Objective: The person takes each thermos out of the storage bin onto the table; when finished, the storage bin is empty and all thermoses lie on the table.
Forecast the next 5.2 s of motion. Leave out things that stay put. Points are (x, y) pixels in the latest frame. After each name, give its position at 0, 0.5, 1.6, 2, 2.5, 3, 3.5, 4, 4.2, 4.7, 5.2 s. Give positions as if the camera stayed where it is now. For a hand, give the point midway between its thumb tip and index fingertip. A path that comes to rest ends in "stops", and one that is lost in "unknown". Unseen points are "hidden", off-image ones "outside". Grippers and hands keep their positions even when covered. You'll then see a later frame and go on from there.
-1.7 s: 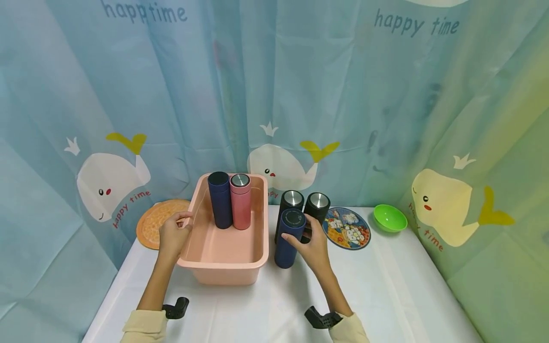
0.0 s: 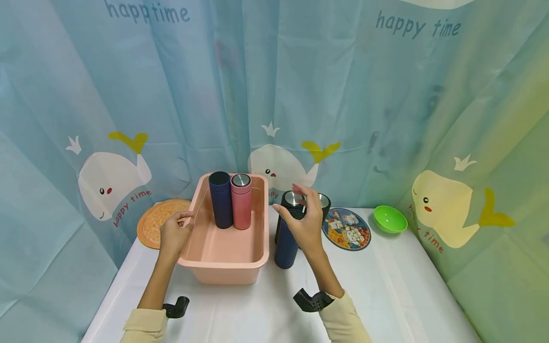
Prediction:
right hand: (295, 196) (268, 200) (255, 191) (256, 185) (253, 184) (252, 186) (253, 187) (253, 188) (252, 189) (251, 192) (250, 195)

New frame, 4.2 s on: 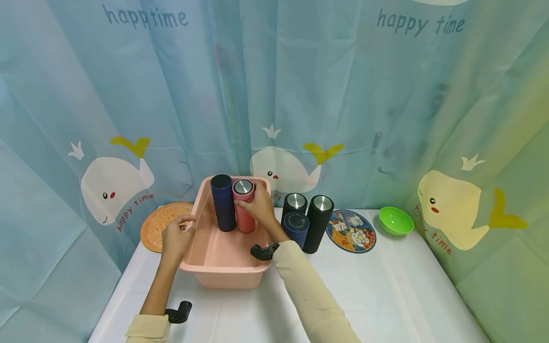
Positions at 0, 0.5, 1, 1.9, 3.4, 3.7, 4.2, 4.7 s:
pink thermos: (244, 207) (244, 210) (242, 215) (242, 215) (260, 217) (279, 221) (308, 230) (322, 237)
right hand: (254, 192) (253, 194) (252, 198) (250, 195) (273, 187) (291, 190) (322, 203) (340, 214)

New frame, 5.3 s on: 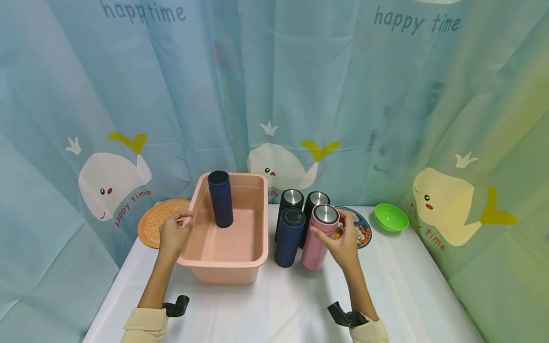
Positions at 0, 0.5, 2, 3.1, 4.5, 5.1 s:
right hand: (334, 221) (332, 223) (331, 228) (332, 223) (306, 183) (265, 190)

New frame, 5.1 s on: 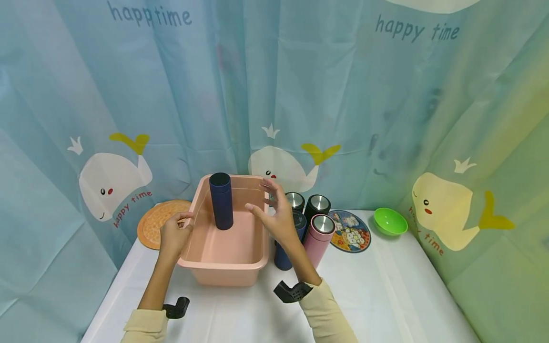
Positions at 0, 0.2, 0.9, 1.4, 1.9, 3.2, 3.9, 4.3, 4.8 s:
right hand: (267, 192) (257, 198) (250, 199) (245, 195) (239, 191) (232, 187) stops

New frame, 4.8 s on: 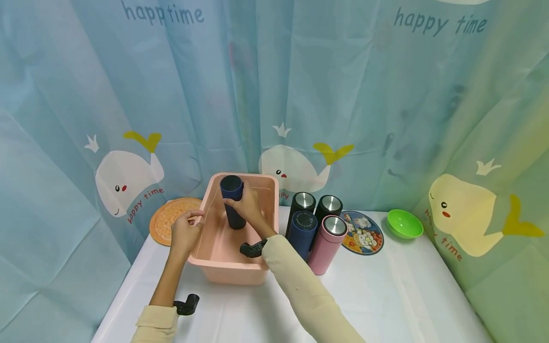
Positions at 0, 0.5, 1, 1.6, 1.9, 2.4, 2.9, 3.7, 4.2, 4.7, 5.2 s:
navy blue thermos: (234, 203) (234, 205) (236, 203) (238, 199) (242, 197) (251, 194) (268, 203) (296, 228) (309, 237) (304, 252) (300, 260)
right hand: (242, 190) (242, 190) (244, 187) (247, 181) (251, 178) (261, 172) (279, 181) (310, 206) (324, 219) (317, 237) (312, 247)

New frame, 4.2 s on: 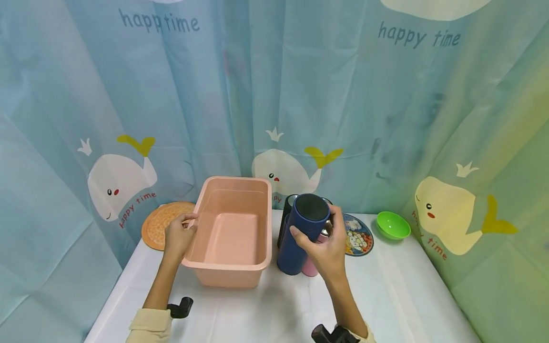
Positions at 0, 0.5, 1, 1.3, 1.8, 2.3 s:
navy blue thermos: (301, 235) (296, 251) (292, 259) (293, 260) stops
right hand: (315, 218) (308, 236) (304, 246) (305, 249) stops

